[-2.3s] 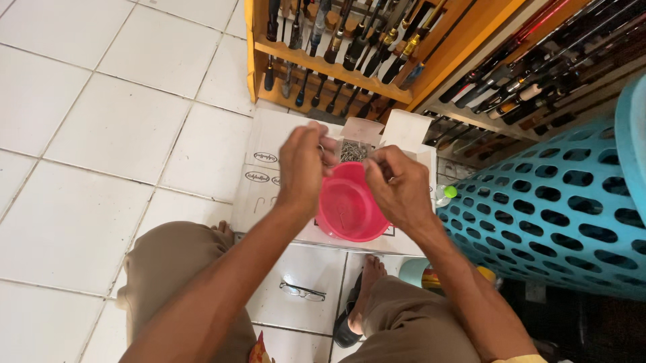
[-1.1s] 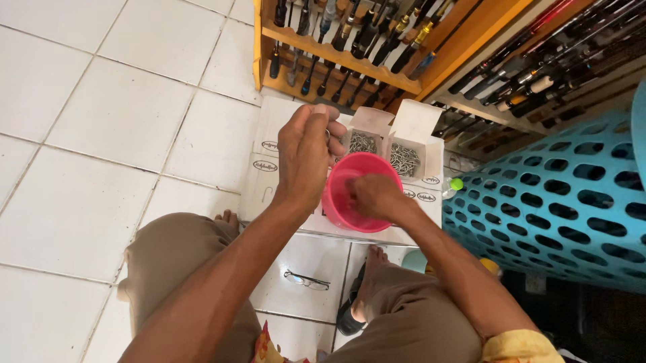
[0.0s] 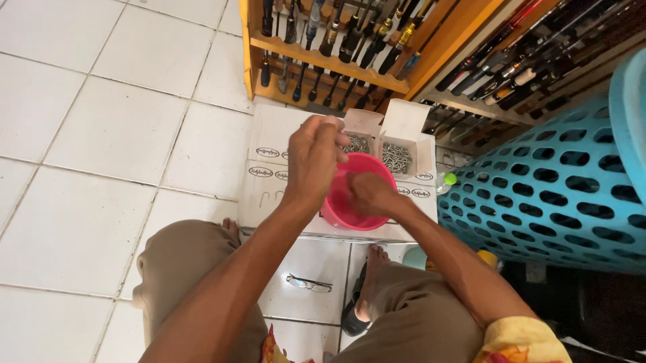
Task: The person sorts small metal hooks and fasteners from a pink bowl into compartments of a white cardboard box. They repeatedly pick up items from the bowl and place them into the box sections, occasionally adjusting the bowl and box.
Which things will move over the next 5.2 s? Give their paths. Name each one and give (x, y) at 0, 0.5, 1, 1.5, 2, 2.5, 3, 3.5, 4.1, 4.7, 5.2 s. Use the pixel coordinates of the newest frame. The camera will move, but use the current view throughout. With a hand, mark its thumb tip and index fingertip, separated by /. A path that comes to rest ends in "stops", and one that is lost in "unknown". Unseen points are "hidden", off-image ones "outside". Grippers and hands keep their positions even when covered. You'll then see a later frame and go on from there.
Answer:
pink plastic bowl: (358, 192) (358, 192) (358, 192) (358, 192) (358, 192) (358, 192) (358, 192) (358, 192) (358, 192) (357, 192) (410, 137)
left hand: (331, 124)/(346, 129) (365, 152)/(371, 160) (358, 144)/(364, 153) (341, 126)/(361, 145) (354, 149)/(362, 145) (349, 149)/(358, 144) (308, 124)/(316, 117) (303, 123)/(313, 117) (328, 148)/(335, 131) (335, 151)/(325, 140) (315, 133)/(311, 121)
right hand: (349, 197)/(355, 197) (377, 166)/(369, 160) (378, 164)/(372, 176) (374, 161)/(371, 166) (373, 155)/(369, 155) (371, 157)/(366, 157) (356, 148)/(359, 151) (346, 134)/(344, 137) (337, 170)/(336, 163) (359, 241)/(351, 239) (416, 206)/(411, 205)

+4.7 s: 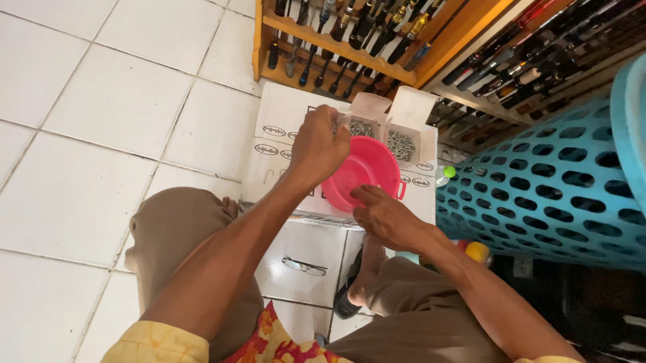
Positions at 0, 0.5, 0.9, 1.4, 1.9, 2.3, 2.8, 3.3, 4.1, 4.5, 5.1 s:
pink plastic bowl: (361, 174) (421, 119) (380, 170) (363, 183) stops
left hand: (346, 128)/(336, 118) (329, 108)/(324, 97) (309, 112)/(307, 112) (301, 131)/(298, 131) (313, 133)/(310, 130) (320, 125)/(319, 122) (321, 105)/(316, 99) (302, 98)/(303, 94) (304, 106)/(305, 105) (304, 102)/(304, 101) (310, 101)/(312, 104)
right hand: (361, 221)/(353, 219) (422, 185)/(417, 184) (378, 212)/(375, 211) (359, 227)/(353, 227) (391, 149)/(391, 149) (381, 131)/(381, 133) (340, 141)/(336, 153) (282, 183)/(288, 169) (291, 188)/(290, 188) (323, 158)/(311, 153) (422, 140)/(416, 136)

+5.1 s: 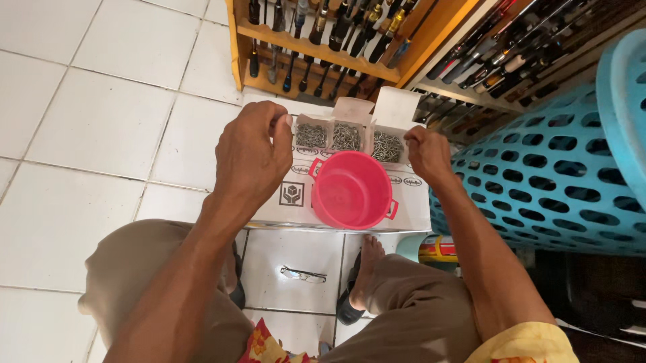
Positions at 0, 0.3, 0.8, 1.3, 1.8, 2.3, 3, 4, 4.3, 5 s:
pink plastic bowl: (351, 192) (351, 192) (351, 192) (351, 192) (351, 192) (351, 192) (351, 192) (357, 191) (453, 119) (351, 203)
small white box of hooks: (312, 134) (312, 134) (312, 134) (312, 134) (312, 134) (312, 134) (321, 135) (308, 138) (289, 137) (287, 137)
left hand: (281, 120)/(285, 121) (289, 122)/(291, 122) (272, 151)/(275, 156) (252, 178)/(254, 178) (255, 185)/(255, 185) (283, 149)/(289, 145) (312, 131)/(315, 130) (292, 139)/(289, 143) (269, 139)/(268, 142) (266, 139)/(267, 142)
right hand: (410, 140)/(404, 136) (397, 144)/(389, 143) (405, 142)/(401, 141) (399, 148)/(397, 149) (405, 155)/(404, 155) (400, 153)/(402, 153) (418, 160)/(417, 161) (377, 194)/(376, 191) (461, 135)/(465, 126) (376, 195)/(378, 196)

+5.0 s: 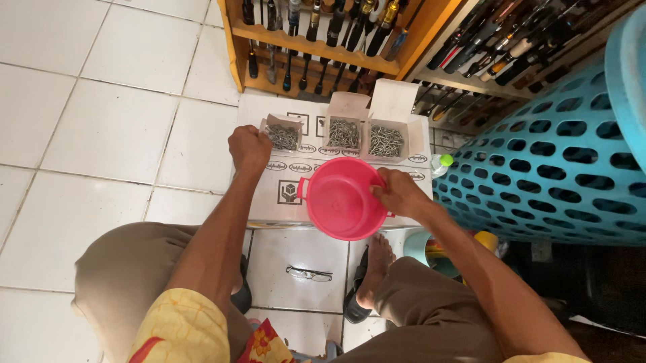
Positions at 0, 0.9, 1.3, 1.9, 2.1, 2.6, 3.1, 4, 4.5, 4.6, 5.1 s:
small white box of hooks: (283, 135) (284, 131) (284, 131) (284, 131) (284, 131) (284, 131) (284, 131) (284, 131) (288, 132) (287, 132) (299, 138)
medium white box of hooks: (344, 133) (344, 133) (344, 132) (343, 132) (347, 125) (353, 99) (342, 136) (344, 137) stops
large white box of hooks: (387, 140) (386, 142) (403, 141) (428, 121) (423, 129) (413, 133) (392, 136) (387, 135) (397, 126) stops
left hand: (261, 138)/(262, 141) (321, 139)/(317, 142) (334, 145)/(325, 145) (328, 140)/(324, 139) (330, 134)/(325, 132) (329, 107)/(329, 110) (324, 144)/(322, 146) (326, 141)/(324, 141) (271, 133)/(255, 137) (269, 132)/(252, 139) (281, 136)/(278, 134)
right hand: (372, 190)/(375, 192) (402, 153)/(406, 146) (423, 156)/(422, 149) (447, 146)/(448, 135) (442, 152)/(442, 139) (433, 154)/(433, 142) (414, 154)/(410, 147) (410, 139)/(422, 125) (355, 141)/(375, 129) (361, 141)/(376, 128) (363, 137)/(371, 130)

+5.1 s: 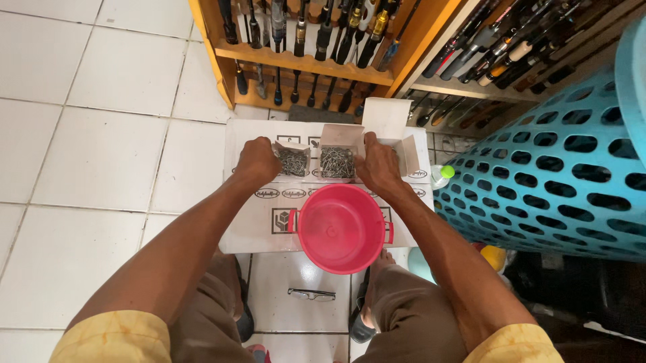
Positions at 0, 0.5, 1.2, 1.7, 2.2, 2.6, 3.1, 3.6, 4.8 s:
small white box of hooks: (292, 160) (294, 161) (298, 162) (293, 162) (300, 161) (299, 161) (297, 163) (299, 162) (296, 139)
large white box of hooks: (392, 152) (392, 152) (373, 160) (373, 160) (367, 160) (382, 153) (382, 153) (370, 158) (369, 159)
left hand: (272, 160)/(269, 157) (273, 167)/(272, 169) (280, 158)/(271, 150) (280, 128)/(275, 135) (283, 144)/(283, 137) (281, 152)/(283, 140) (281, 155)/(283, 144) (283, 151)/(283, 142) (317, 153)/(308, 152)
right hand: (357, 158)/(365, 149) (349, 158)/(358, 150) (392, 143)/(396, 139) (407, 157)/(405, 155) (377, 148)/(371, 136) (337, 148)/(335, 140) (336, 153)/(330, 145) (374, 115)/(366, 109) (367, 132)/(378, 139)

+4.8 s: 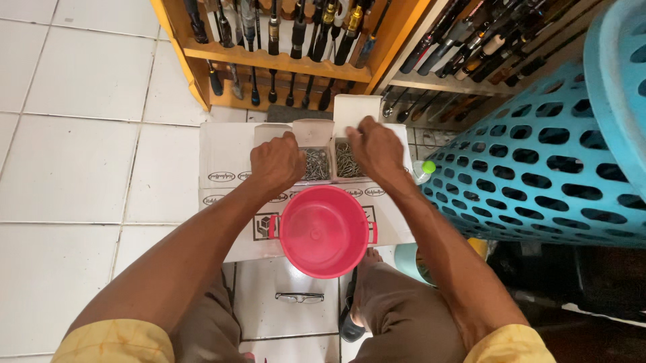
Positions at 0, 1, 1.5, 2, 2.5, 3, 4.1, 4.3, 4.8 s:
small white box of hooks: (275, 141) (274, 166) (276, 167) (268, 146) stops
large white box of hooks: (350, 158) (356, 158) (354, 157) (363, 149) stops
left hand: (297, 154)/(288, 154) (256, 159)/(250, 158) (257, 171)/(252, 172) (283, 180)/(294, 171) (283, 173)/(286, 176) (288, 174)/(288, 175) (288, 177)/(290, 178) (291, 179)/(294, 176) (291, 182)/(294, 175)
right hand: (347, 132)/(359, 138) (378, 158)/(389, 154) (347, 143)/(346, 137) (319, 165)/(323, 173) (320, 170)/(317, 165) (319, 161)/(321, 161) (319, 170)/(319, 167) (319, 181)/(317, 166) (314, 166)/(316, 158)

